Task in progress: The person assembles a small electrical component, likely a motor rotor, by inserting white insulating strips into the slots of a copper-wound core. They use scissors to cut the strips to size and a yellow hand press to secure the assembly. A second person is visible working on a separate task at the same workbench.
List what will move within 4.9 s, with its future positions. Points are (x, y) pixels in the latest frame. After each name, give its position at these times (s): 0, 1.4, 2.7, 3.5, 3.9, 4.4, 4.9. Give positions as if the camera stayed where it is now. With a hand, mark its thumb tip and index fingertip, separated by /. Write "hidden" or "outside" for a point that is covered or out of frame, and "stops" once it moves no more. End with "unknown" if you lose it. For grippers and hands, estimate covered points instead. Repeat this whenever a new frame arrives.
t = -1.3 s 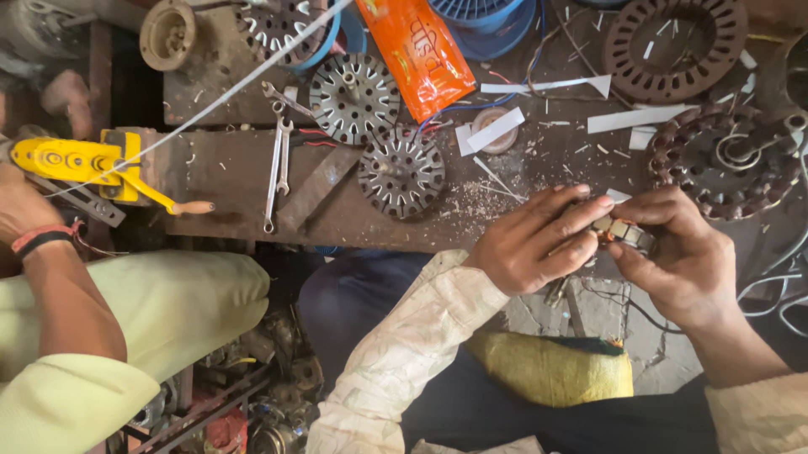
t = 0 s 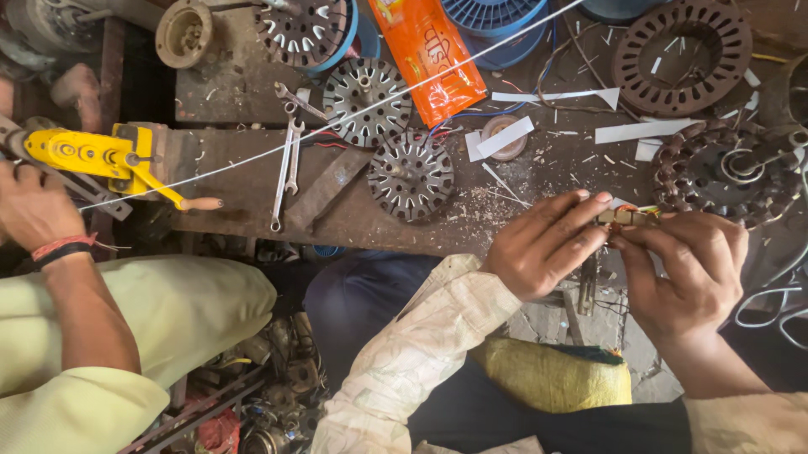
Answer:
copper-wound motor core: (619, 218) (632, 222) (628, 222) (617, 221) (618, 215) (596, 210) (575, 211)
left hand: (594, 238)/(595, 226) (588, 239)/(604, 224) (590, 239)/(596, 227) (590, 237)/(589, 227) (601, 229)/(600, 215) (581, 203)/(572, 181) (550, 193)/(539, 166)
right hand: (625, 231)/(637, 233) (629, 236)/(637, 236) (620, 238)/(633, 232) (623, 230)/(630, 231) (629, 227)/(640, 221) (612, 236)/(657, 179) (653, 248)/(666, 182)

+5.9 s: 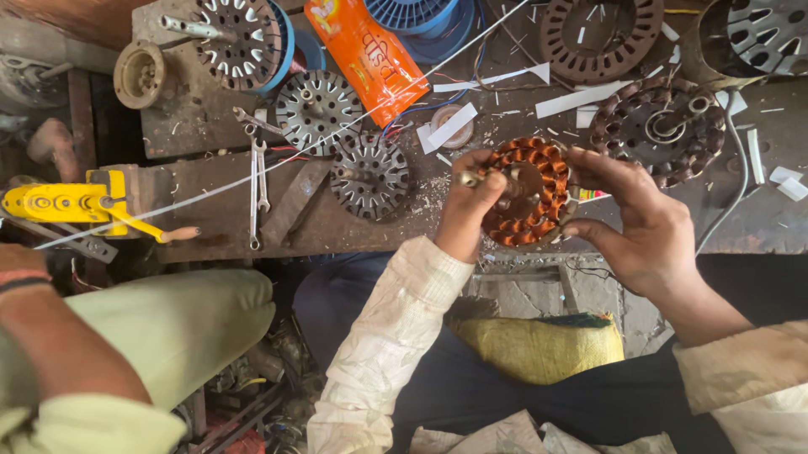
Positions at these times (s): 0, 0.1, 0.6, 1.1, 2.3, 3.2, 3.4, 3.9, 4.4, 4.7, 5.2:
copper-wound motor core: (524, 192) (514, 190) (514, 184) (517, 185) (457, 207) stops
large metal scissors: hidden hidden hidden (236, 214) (276, 156) (236, 182) (409, 161) (551, 171) (642, 152) (629, 160) (576, 219)
white insulating paper strip: (452, 125) (452, 125) (452, 125) (452, 125) (452, 125) (452, 125) (452, 125) (455, 119) (457, 115) (447, 97) (495, 122)
left hand: (498, 181)/(490, 156) (508, 180)/(481, 157) (553, 195)/(490, 145) (550, 215)/(492, 146) (269, 147)/(251, 148) (295, 199)/(282, 196) (450, 187)/(447, 171) (456, 112)/(463, 111) (451, 129)/(434, 122) (454, 113)/(451, 97) (490, 142)/(463, 100)
right hand: (563, 231)/(584, 152) (560, 227)/(576, 156) (558, 218)/(560, 165) (561, 222)/(555, 174) (570, 201)/(560, 179) (546, 232)/(537, 218) (505, 247)/(497, 227) (545, 225)/(567, 143) (626, 219)/(635, 160) (649, 223)/(616, 179) (598, 304)/(558, 215)

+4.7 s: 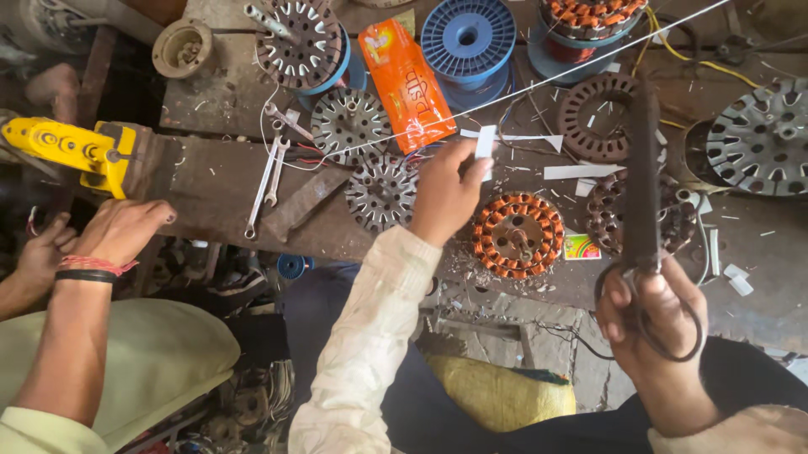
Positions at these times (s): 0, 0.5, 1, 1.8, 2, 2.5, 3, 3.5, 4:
large metal scissors: (644, 233) (589, 276) (585, 282) (589, 278) (587, 275) (583, 265) (610, 266) (611, 256) (566, 283)
white insulating paper strip: (485, 149) (542, 177) (555, 174) (560, 179) (560, 178) (561, 177) (600, 218) (592, 215) (535, 167)
left hand: (490, 163)/(489, 149) (536, 192)/(520, 152) (553, 207)/(547, 161) (560, 215)/(556, 162) (558, 215)/(556, 162) (557, 216)/(557, 161) (592, 255)/(600, 205) (583, 246)/(586, 193) (520, 180)/(516, 161)
right hand: (655, 289)/(623, 249) (605, 354)/(565, 272) (578, 351)/(562, 277) (577, 339)/(566, 274) (569, 336)/(566, 272) (554, 328)/(564, 272) (585, 322)/(579, 291) (579, 315)/(586, 267) (549, 341)/(555, 280)

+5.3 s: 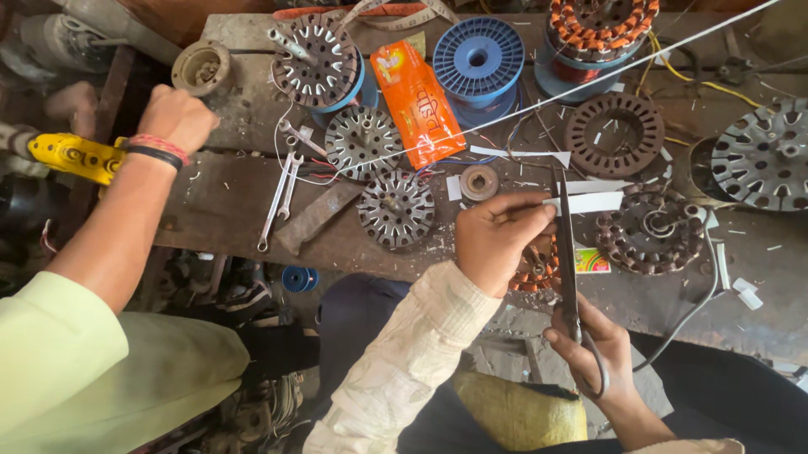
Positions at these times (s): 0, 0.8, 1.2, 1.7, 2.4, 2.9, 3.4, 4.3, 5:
white insulating paper strip: (581, 203) (540, 191) (554, 192) (552, 202) (551, 202) (553, 204) (556, 210) (545, 206) (553, 215)
left hand: (545, 213)/(547, 201) (540, 198)/(534, 163) (542, 203)/(546, 184) (542, 212)/(544, 194) (541, 210)/(543, 196) (541, 211)/(543, 196) (547, 216)/(548, 203) (545, 212)/(550, 199) (549, 221)/(546, 208)
right hand: (548, 338)/(558, 285) (563, 336)/(570, 280) (561, 343)/(561, 285) (557, 350)/(558, 288) (555, 344)/(561, 289) (556, 347)/(560, 290) (557, 344)/(560, 287) (561, 346)/(563, 289) (557, 351)/(557, 294)

